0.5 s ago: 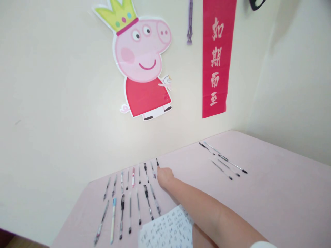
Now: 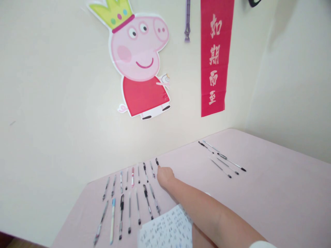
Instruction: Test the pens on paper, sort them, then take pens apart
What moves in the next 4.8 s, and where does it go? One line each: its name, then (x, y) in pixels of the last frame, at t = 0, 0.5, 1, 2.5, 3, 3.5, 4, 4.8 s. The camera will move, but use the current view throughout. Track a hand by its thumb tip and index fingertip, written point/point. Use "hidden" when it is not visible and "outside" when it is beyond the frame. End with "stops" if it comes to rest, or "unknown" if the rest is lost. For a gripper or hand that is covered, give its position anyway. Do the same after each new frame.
thin gray pen with black end: (221, 169) (221, 169) hidden (161, 190) (160, 190) (158, 186) (163, 197) (163, 197)
right hand: (161, 173)/(159, 168) (164, 173)/(163, 165) (210, 166)/(210, 165) (165, 204)/(166, 200) (161, 198)/(165, 196) (152, 209)/(151, 206) (166, 179)/(169, 180) (231, 168)/(231, 169)

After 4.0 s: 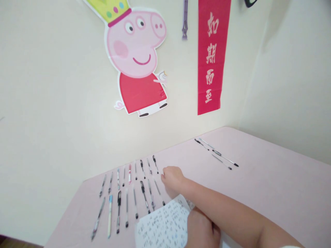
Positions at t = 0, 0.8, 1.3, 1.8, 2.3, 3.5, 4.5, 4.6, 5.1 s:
black-capped clear pen: (202, 144) (202, 144) (202, 144) (202, 144) (202, 144) (201, 143) (165, 162) (163, 162) (161, 161)
thin gray pen with black end: (221, 162) (219, 160) (188, 169) (169, 178) (166, 184) (166, 188) stops
left hand: (215, 218)/(216, 214) (212, 219)/(214, 224) (212, 220)/(214, 224) (212, 222)/(217, 215) (214, 222)/(217, 211) (212, 220)/(214, 225) (212, 221)/(218, 222) (212, 223)/(219, 218) (213, 220)/(219, 212)
right hand: (163, 175)/(166, 176) (224, 163)/(224, 165) (192, 174)/(193, 175) (172, 187)/(173, 188) (168, 192)/(171, 193) (201, 152)/(203, 150) (168, 172)/(168, 173) (165, 171)/(165, 173) (163, 170)/(163, 171)

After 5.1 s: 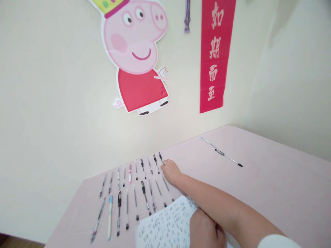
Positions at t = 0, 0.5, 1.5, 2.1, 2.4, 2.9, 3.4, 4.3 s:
clear pen with black grip: (229, 158) (229, 158) (225, 156) (186, 177) (175, 180) (173, 182) stops
white and pale blue pen: (209, 143) (209, 143) (209, 143) (209, 143) (209, 143) (209, 143) (209, 143) (190, 152)
left hand: (217, 224)/(223, 215) (217, 225)/(224, 217) (216, 222)/(218, 229) (215, 223)/(219, 229) (217, 226)/(222, 220) (217, 227)/(222, 220) (216, 223)/(218, 229) (215, 222)/(218, 228)
right hand: (164, 170)/(164, 171) (164, 170)/(163, 169) (230, 160)/(228, 160) (186, 178)/(187, 178) (176, 184)/(178, 183) (175, 186)/(176, 185) (199, 154)/(198, 148) (191, 163)/(191, 161)

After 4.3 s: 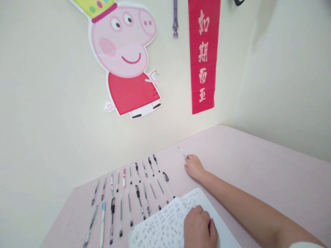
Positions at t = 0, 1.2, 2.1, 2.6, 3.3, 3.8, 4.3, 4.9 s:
white and pale blue pen: (184, 154) (163, 161) stops
open notebook with handwriting: (179, 223) (179, 223) outside outside outside outside (193, 245) (185, 234)
left hand: (209, 221)/(211, 227) (209, 223)/(212, 228) (216, 231)/(216, 235) (199, 236)/(202, 245) (204, 246)/(207, 247) (201, 247)/outside (216, 236)/(214, 241) outside
right hand: (186, 164)/(186, 162) (168, 169)/(166, 167) (181, 209)/(183, 208) (190, 206)/(192, 206) (183, 197)/(182, 201) (195, 194)/(192, 193) (200, 187)/(197, 188) (201, 187)/(198, 188)

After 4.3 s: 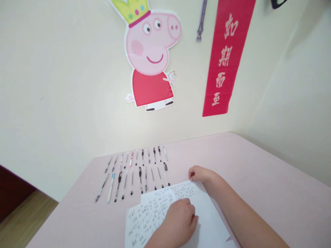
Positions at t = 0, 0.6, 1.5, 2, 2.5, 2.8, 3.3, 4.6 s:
clear pen with black grip: (167, 174) (167, 174) (167, 174) (168, 170) (169, 180) (167, 179) (170, 186) (174, 187)
open notebook with handwriting: (175, 218) (171, 210) (167, 208) stops
left hand: (195, 217)/(193, 221) (186, 236)/(182, 236) (179, 203)/(180, 211) (173, 181)/(172, 186) (168, 174)/(171, 173) (165, 172)/(166, 173) (172, 175)/(174, 178) (178, 180)/(177, 182)
right hand: (193, 181)/(190, 181) (194, 182)/(191, 182) (166, 175)/(169, 175) (168, 169)/(169, 173) (167, 178)/(171, 183) (170, 174)/(173, 183) (173, 169)/(170, 175) (178, 165)/(175, 168)

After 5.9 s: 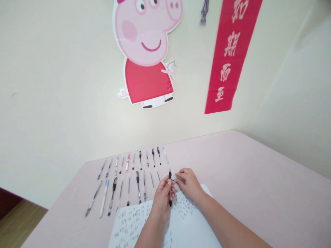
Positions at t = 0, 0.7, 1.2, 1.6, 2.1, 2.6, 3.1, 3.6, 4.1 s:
left hand: (173, 180)/(170, 176) (179, 184)/(178, 184) stops
right hand: (178, 179)/(174, 177) (177, 174)/(179, 177) (177, 174)/(174, 175) (177, 175)/(178, 177) (177, 174)/(177, 176) (177, 174)/(178, 176) (177, 174)/(177, 176) (177, 174)/(178, 176) (180, 170)/(177, 171)

